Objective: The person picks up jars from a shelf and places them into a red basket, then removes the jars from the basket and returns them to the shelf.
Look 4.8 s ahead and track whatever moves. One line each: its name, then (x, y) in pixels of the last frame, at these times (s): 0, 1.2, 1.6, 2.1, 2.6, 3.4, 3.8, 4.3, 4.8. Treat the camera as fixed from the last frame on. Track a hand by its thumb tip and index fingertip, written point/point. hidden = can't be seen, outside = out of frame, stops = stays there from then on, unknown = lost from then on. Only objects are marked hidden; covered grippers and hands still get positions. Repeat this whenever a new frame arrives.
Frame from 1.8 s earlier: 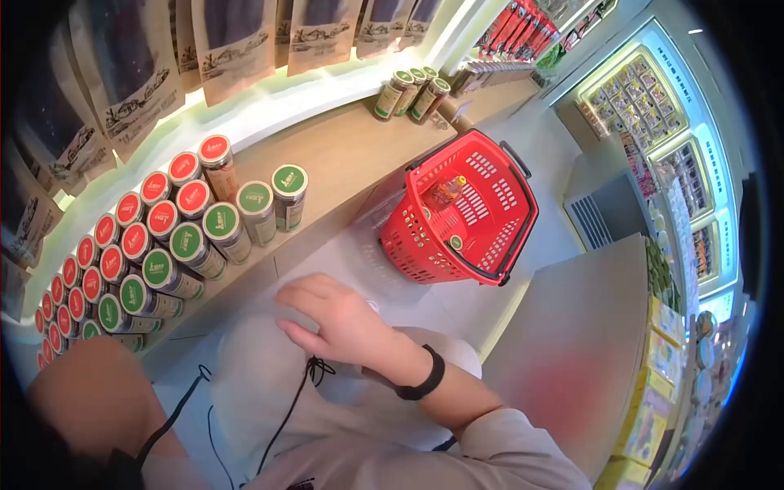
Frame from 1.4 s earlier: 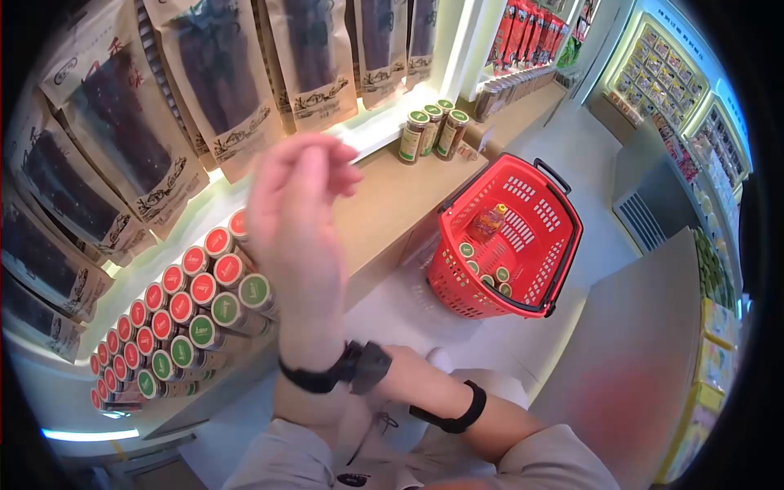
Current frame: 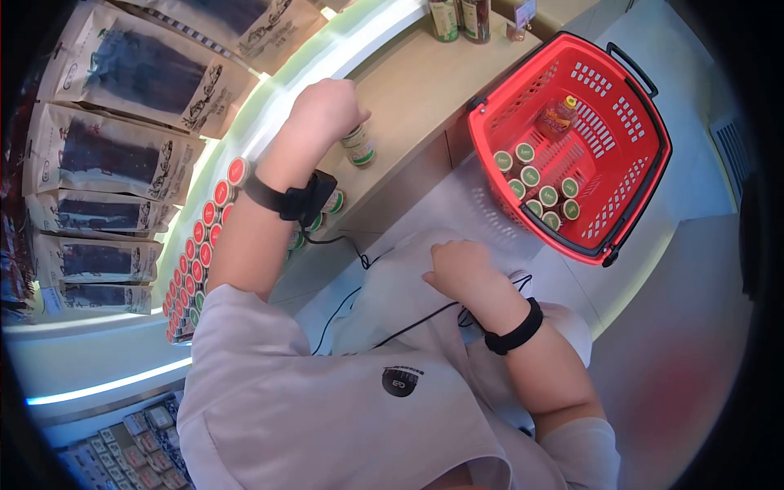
green-lidded jar: (356, 142) (323, 147) stops
green-lidded jar: (443, 20) (449, 21) (441, 26) (484, 103) (508, 95) (374, 138) (371, 139) (359, 128) (359, 128)
left hand: (365, 116)/(345, 107) outside (438, 11)/outside (448, 36)/(442, 43) (498, 47)/(479, 25) (380, 124)/(354, 98) (373, 127)/(348, 98) (385, 277)/(395, 260) (357, 274)/(356, 267)
right hand: (427, 278)/(441, 263) (436, 282)/(447, 266) (463, 238)/(478, 223) (498, 163)/(505, 118) (563, 133)/(501, 136) (474, 167)/(505, 142) (376, 311)/(375, 282) outside outside

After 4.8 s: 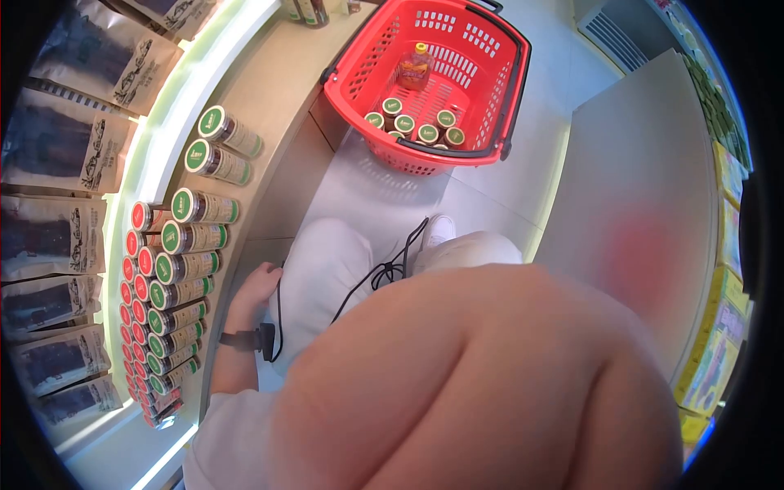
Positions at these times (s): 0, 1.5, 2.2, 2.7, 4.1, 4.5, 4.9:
green-lidded jar: (312, 11) (312, 11) (312, 11) (304, 7) (417, 43) (423, 40) (359, 17)
green-lidded jar: outside outside outside (282, 6) (455, 40) (457, 37) (392, 19)
left hand: (280, 274)/(278, 270) (523, 272)/(524, 261) (482, 151)/(478, 134) (444, 105)/(439, 99) (379, 17)/(395, 27) (433, 29)/(430, 21) (365, 24)/(332, 14)
right hand: outside (547, 270)/(569, 256) outside outside outside outside outside

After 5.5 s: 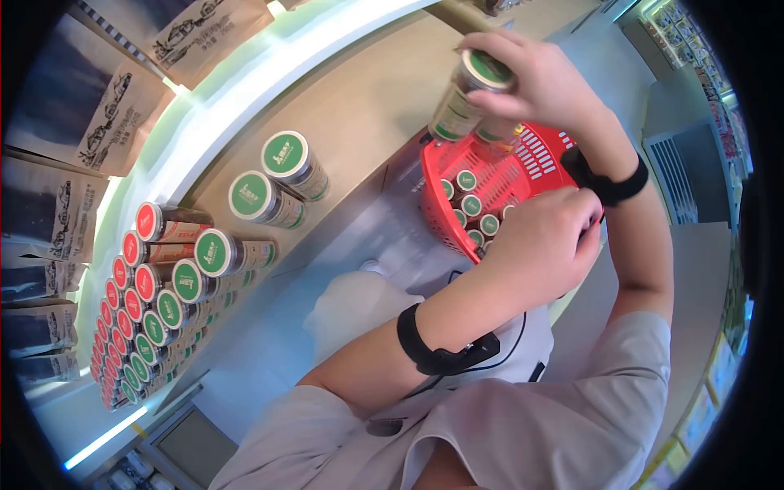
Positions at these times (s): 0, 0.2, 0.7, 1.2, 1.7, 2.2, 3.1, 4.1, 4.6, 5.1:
green-lidded jar: (468, 98) (527, 140) (515, 142) (394, 26) (388, 24) (398, 19) stops
green-lidded jar: (496, 132) (547, 169) (535, 168) (428, 46) (418, 32) (427, 25) (428, 17) (427, 18) (430, 12) (432, 26)
left hand: (591, 231)/(587, 222) (591, 284)/(586, 276) (592, 295)/(587, 292) (538, 310)/(538, 305) (536, 305)/(536, 300) (533, 308)/(532, 300) (533, 317)/(531, 308) (532, 330)/(529, 321) stops
right hand: (475, 93)/(471, 47) (532, 135)/(534, 98) (518, 130)/(525, 104) (388, 19)/outside (389, 17)/outside outside outside outside outside outside

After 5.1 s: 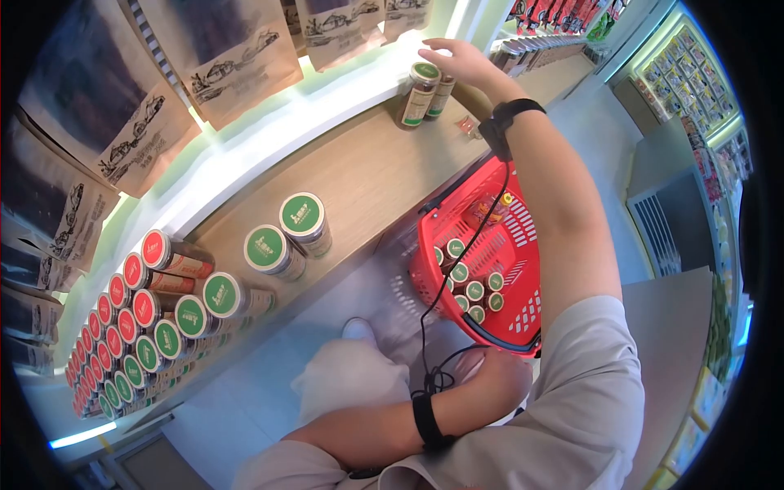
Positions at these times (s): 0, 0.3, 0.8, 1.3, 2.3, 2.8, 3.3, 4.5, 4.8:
green-lidded jar: (494, 282) (494, 282) (494, 282) (494, 282) (496, 283) (548, 236) (423, 124) (390, 113) (408, 134)
right hand: (419, 58)/(426, 47) (415, 81)/(414, 60) (417, 81)/(415, 60) (462, 37)/(460, 29) (486, 277)/(494, 272) (578, 227)/(568, 205) (433, 110)/(402, 77) (408, 102)/(399, 80) (438, 117)/(406, 96)

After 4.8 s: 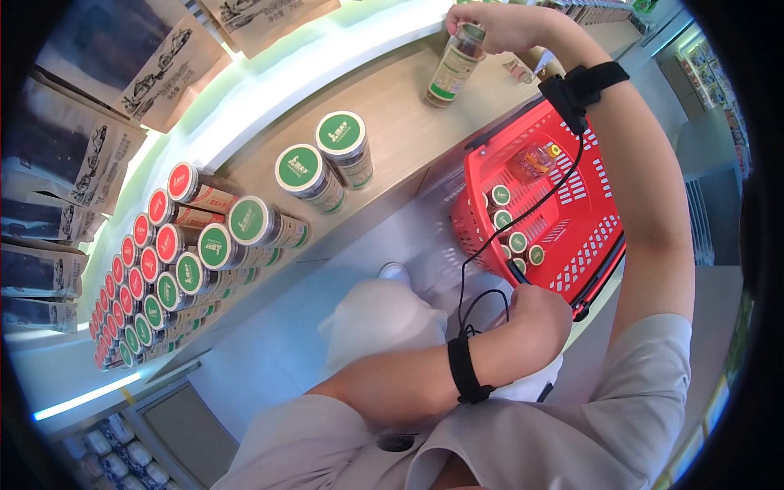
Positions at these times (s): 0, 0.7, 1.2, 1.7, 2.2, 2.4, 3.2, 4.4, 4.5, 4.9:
green-lidded jar: (465, 42) (465, 42) (465, 42) (465, 42) (482, 59) (483, 59) (463, 33) stops
green-lidded jar: (454, 65) (434, 43) stops
left hand: (529, 339)/(535, 331) (538, 339)/(544, 333) (538, 332)/(541, 331) (545, 345)/(534, 336) (543, 348)/(533, 338) (545, 348)/(537, 339) (545, 337)/(537, 334) (537, 344)/(535, 338) (533, 343)/(536, 338) (542, 348)/(531, 333)
right hand: (486, 49)/(451, 27) (434, 25)/(448, 11) (432, 7)/(447, 3) (481, 19)/outside (478, 34)/(496, 18) (478, 42)/(478, 18) (475, 23)/outside (490, 13)/(503, 4) (490, 12)/(504, 4) (482, 4)/(498, 7)

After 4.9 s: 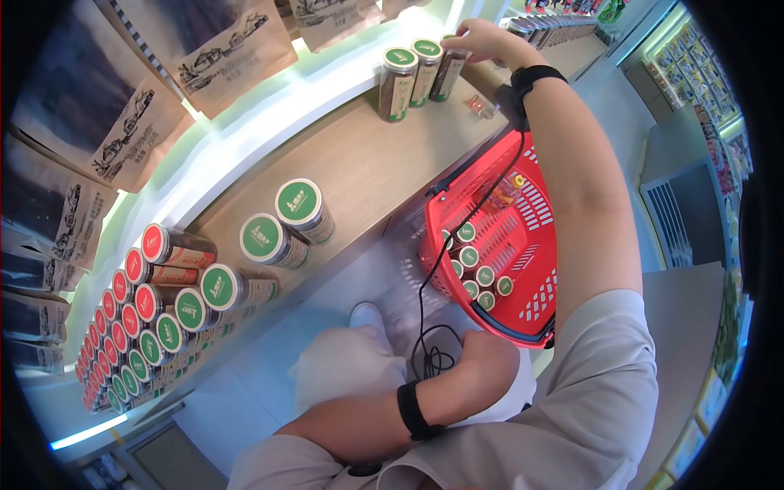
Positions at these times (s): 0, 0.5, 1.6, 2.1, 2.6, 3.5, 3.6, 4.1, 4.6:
green-lidded jar: (423, 73) (424, 73) (426, 91) stops
green-lidded jar: (447, 72) (463, 85) stops
green-lidded jar: (503, 285) (503, 285) (503, 285) (504, 285) (546, 232) (479, 117) (417, 109) (370, 101) (368, 100)
left hand: (509, 382)/(498, 370) (512, 379)/(500, 370) (505, 372)/(493, 362) (501, 396)/(489, 388) (546, 326)/(535, 295) (514, 359)/(499, 326) (502, 376)/(494, 355) (508, 376)/(508, 358) (505, 375)/(505, 365)
right hand: (441, 43)/(458, 44) (429, 61)/(417, 38) (569, 141)/(549, 135) (493, 292)/(497, 281) (569, 225)/(569, 214) (480, 82)/(467, 38) (415, 83)/(409, 43) (364, 94)/(359, 64) (358, 84)/(357, 52)

